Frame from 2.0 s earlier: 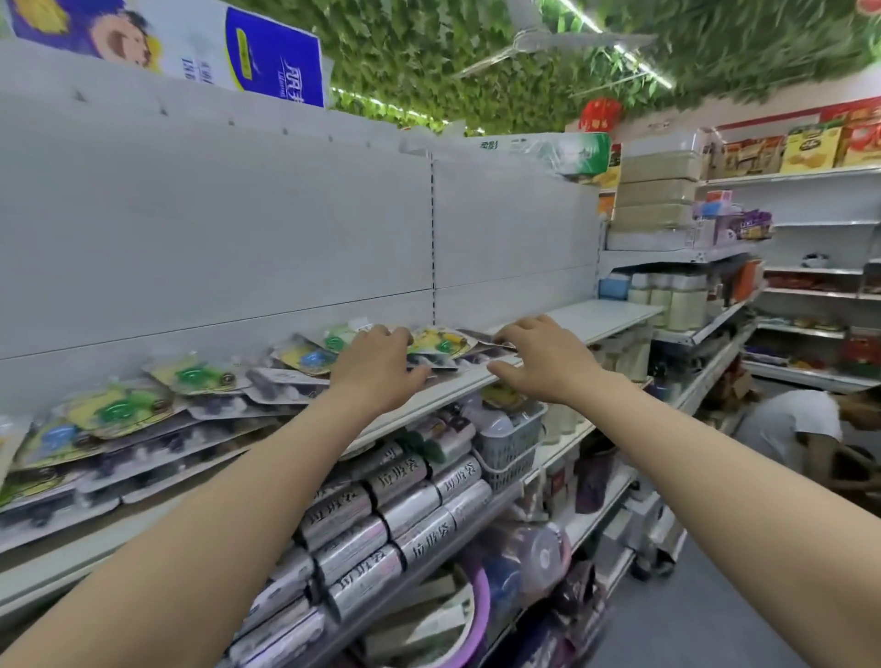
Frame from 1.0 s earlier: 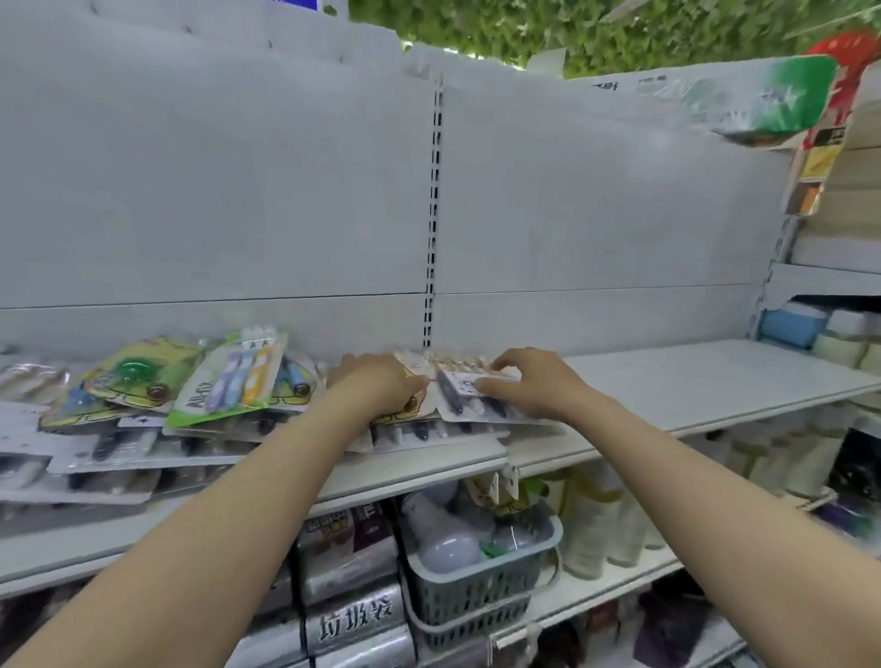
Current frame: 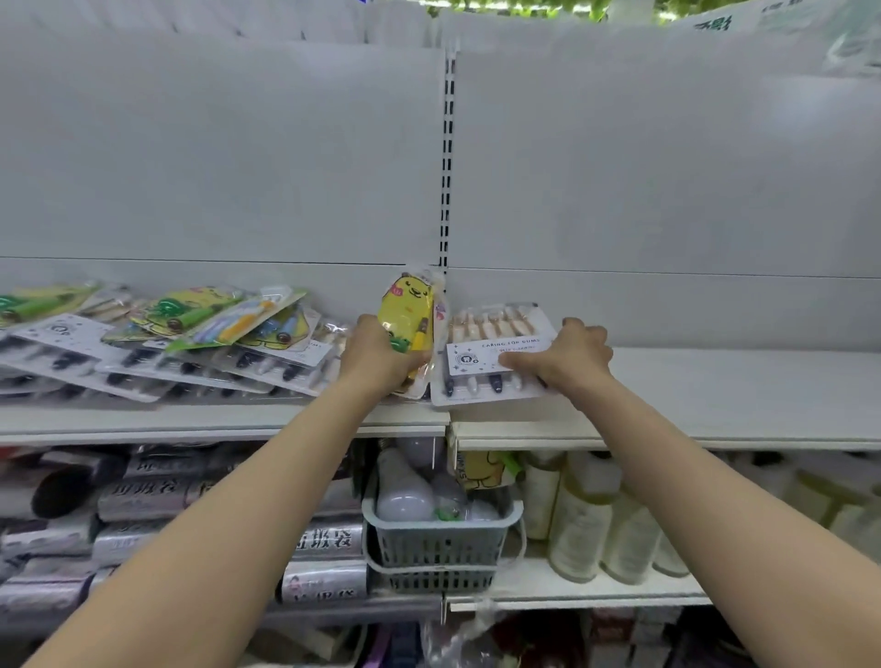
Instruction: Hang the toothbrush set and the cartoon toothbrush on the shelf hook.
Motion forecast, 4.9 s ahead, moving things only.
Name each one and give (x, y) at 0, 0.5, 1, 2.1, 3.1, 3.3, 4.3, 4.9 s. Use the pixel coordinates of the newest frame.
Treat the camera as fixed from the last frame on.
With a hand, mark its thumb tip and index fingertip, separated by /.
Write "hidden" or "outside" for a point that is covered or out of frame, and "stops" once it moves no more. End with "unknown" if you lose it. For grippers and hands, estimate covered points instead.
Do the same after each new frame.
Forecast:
yellow cartoon toothbrush pack: (410, 320) (320, 320) outside hidden hidden hidden outside outside
white six-piece toothbrush set: (496, 353) (477, 324) outside outside outside outside outside outside
left hand: (430, 353)/(389, 334) (323, 357)/(302, 330) outside unknown
right hand: (501, 356)/(562, 332) (504, 335)/(515, 322) outside outside outside outside outside outside

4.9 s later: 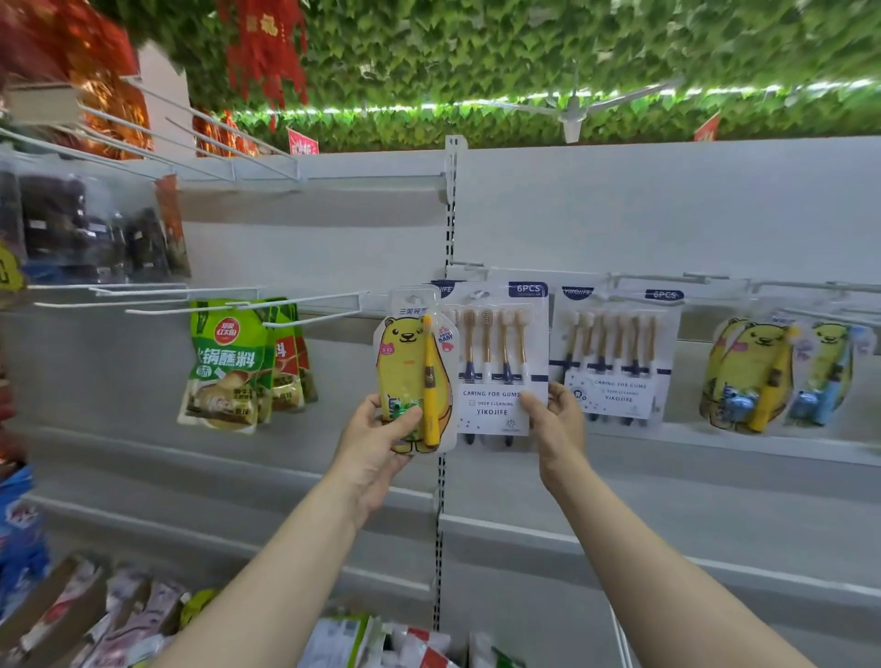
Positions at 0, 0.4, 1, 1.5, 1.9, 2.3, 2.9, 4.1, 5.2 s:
yellow cartoon toothbrush pack: (417, 375) (430, 390) (557, 460) outside outside outside (848, 401) (803, 374) hidden
white six-piece toothbrush set: (496, 361) (496, 364) (470, 357) (470, 357) (470, 357) (470, 357) (470, 357) (470, 357) hidden
left hand: (423, 415)/(410, 400) (436, 430)/(424, 414) (563, 519)/(537, 488) outside outside outside (835, 449)/(813, 427) (845, 422)/(761, 416) unknown
right hand: (517, 395)/(534, 388) (521, 395)/(533, 387) (629, 401)/(621, 392) outside outside outside outside outside unknown

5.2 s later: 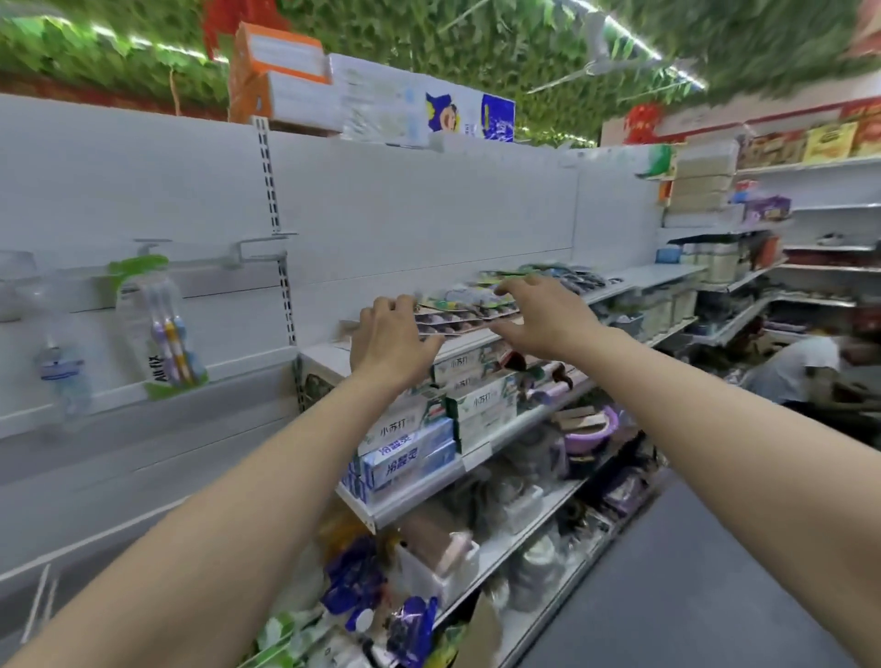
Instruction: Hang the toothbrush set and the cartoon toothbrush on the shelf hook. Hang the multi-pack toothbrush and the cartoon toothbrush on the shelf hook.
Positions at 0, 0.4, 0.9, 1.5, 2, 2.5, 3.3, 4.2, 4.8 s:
green multi-pack of toothbrushes: hidden hidden hidden (599, 260) (583, 270) (583, 267) (578, 257) (603, 250) (603, 275)
blue cartoon toothbrush pack: hidden hidden hidden hidden hidden (590, 272) (577, 270) (599, 240) (596, 240)
left hand: (442, 331)/(411, 301) (523, 287)/(499, 272) (578, 273)/(557, 260) (601, 262)/(583, 255) (582, 262)/(573, 267) (578, 256)/(562, 265) (578, 255)/(567, 257) (600, 270)/(600, 267) (601, 299)/(600, 298)
right hand: (490, 322)/(499, 287) (550, 274)/(558, 253) (609, 270)/(613, 253) (632, 256)/(630, 248) (597, 253)/(593, 257) (584, 262)/(581, 268) (585, 269)/(583, 271) (604, 247)/(601, 246) (600, 254)/(598, 250)

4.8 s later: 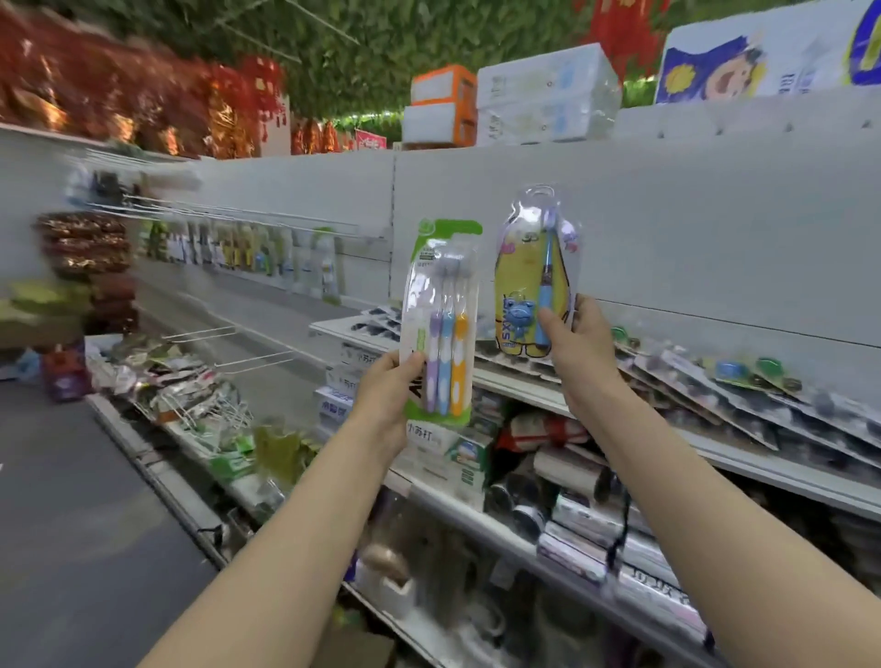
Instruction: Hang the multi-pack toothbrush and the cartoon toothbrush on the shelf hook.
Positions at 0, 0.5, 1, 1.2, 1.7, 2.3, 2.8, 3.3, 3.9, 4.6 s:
green multi-pack of toothbrushes: (440, 324) (207, 297) (156, 260) (167, 257) (207, 258) (238, 262) (253, 261) (275, 263) (305, 264) (306, 262)
blue cartoon toothbrush pack: (535, 275) (307, 267) (226, 236) (225, 230) (229, 233) (245, 236) (253, 237) (261, 237) (275, 242) (240, 233)
left hand: (420, 358)/(429, 359) (198, 332)/(200, 330) (151, 285)/(150, 285) (164, 279)/(165, 279) (204, 279)/(203, 278) (238, 282)/(235, 280) (253, 281)/(252, 278) (275, 282)/(272, 279) (301, 281)/(304, 279) (259, 253)/(269, 262)
right hand: (542, 306)/(547, 298) (307, 290)/(316, 286) (226, 259)/(235, 252) (223, 252)/(233, 246) (218, 253)/(223, 247) (230, 255)/(242, 250) (242, 256)/(247, 248) (249, 255)/(257, 247) (260, 259)/(273, 254) (227, 254)/(235, 246)

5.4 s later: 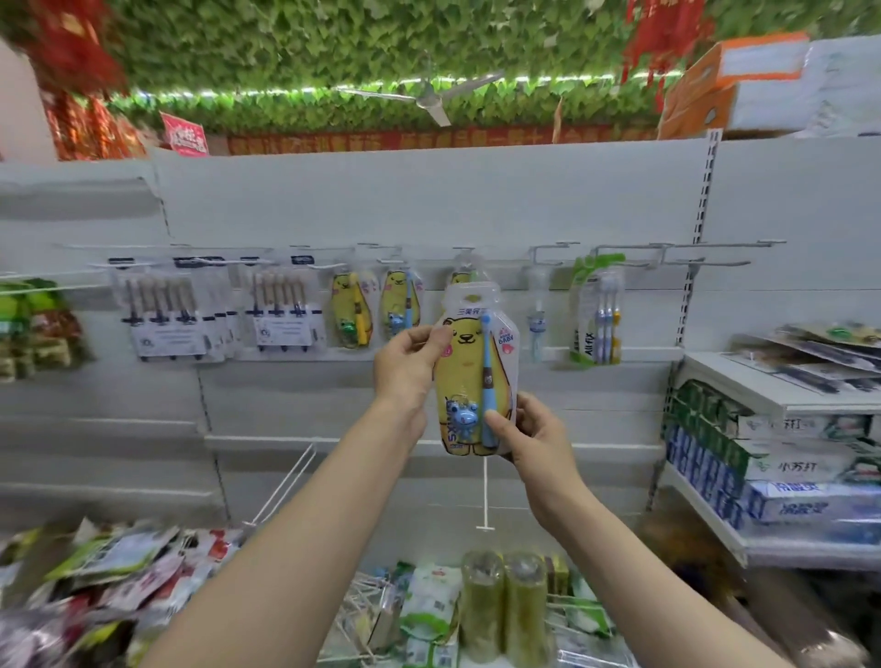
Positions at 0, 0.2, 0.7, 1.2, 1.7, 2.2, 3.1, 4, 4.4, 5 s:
blue cartoon toothbrush pack: (475, 369) (420, 362) (382, 322) (377, 312) (376, 311) (393, 308) (399, 306) (398, 307) (398, 307) hidden
left hand: (449, 327)/(445, 331) (393, 321)/(392, 327) (364, 286)/(362, 290) (360, 279)/(361, 283) (360, 280)/(360, 281) (379, 280)/(378, 284) (386, 282)/(384, 285) (494, 359)/(475, 328) (763, 374)/(727, 335) outside
right hand: (485, 411)/(487, 395) (429, 398)/(433, 383) (388, 347)/(392, 338) (383, 342)/(386, 332) (384, 340)/(385, 330) (398, 330)/(401, 326) (405, 326)/(407, 320) (553, 353)/(565, 336) (857, 381)/(861, 350) outside

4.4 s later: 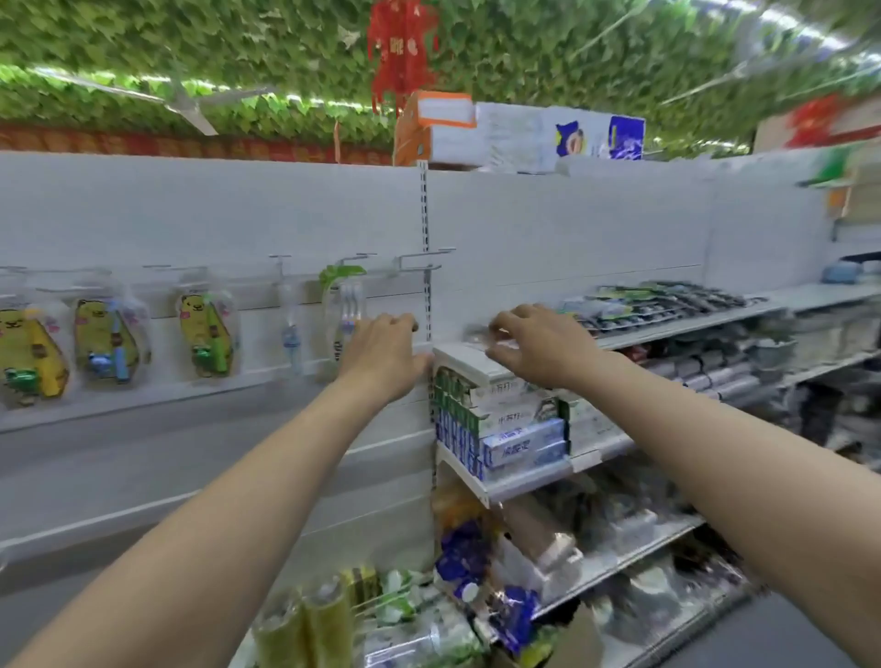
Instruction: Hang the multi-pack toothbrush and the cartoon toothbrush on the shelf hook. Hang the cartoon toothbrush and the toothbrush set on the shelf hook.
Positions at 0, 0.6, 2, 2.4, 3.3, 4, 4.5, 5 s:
green cartoon toothbrush pack: hidden hidden (702, 279) (690, 282) (699, 261) (711, 260) (739, 258) (767, 274)
white six-piece toothbrush set: hidden hidden (732, 286) (723, 290) (719, 291) (719, 281) (776, 243) (775, 259)
left hand: (433, 351)/(413, 324) (691, 318)/(665, 302) (714, 275)/(690, 276) (701, 274)/(675, 279) (705, 270)/(693, 268) (715, 272)/(709, 268) (746, 272)/(737, 266) (780, 291)/(766, 284)
right hand: (484, 345)/(491, 322) (740, 314)/(736, 292) (758, 278)/(751, 280) (727, 287)/(720, 288) (727, 287)/(713, 290) (728, 282)/(722, 270) (776, 253)/(776, 245) (777, 266)/(774, 257)

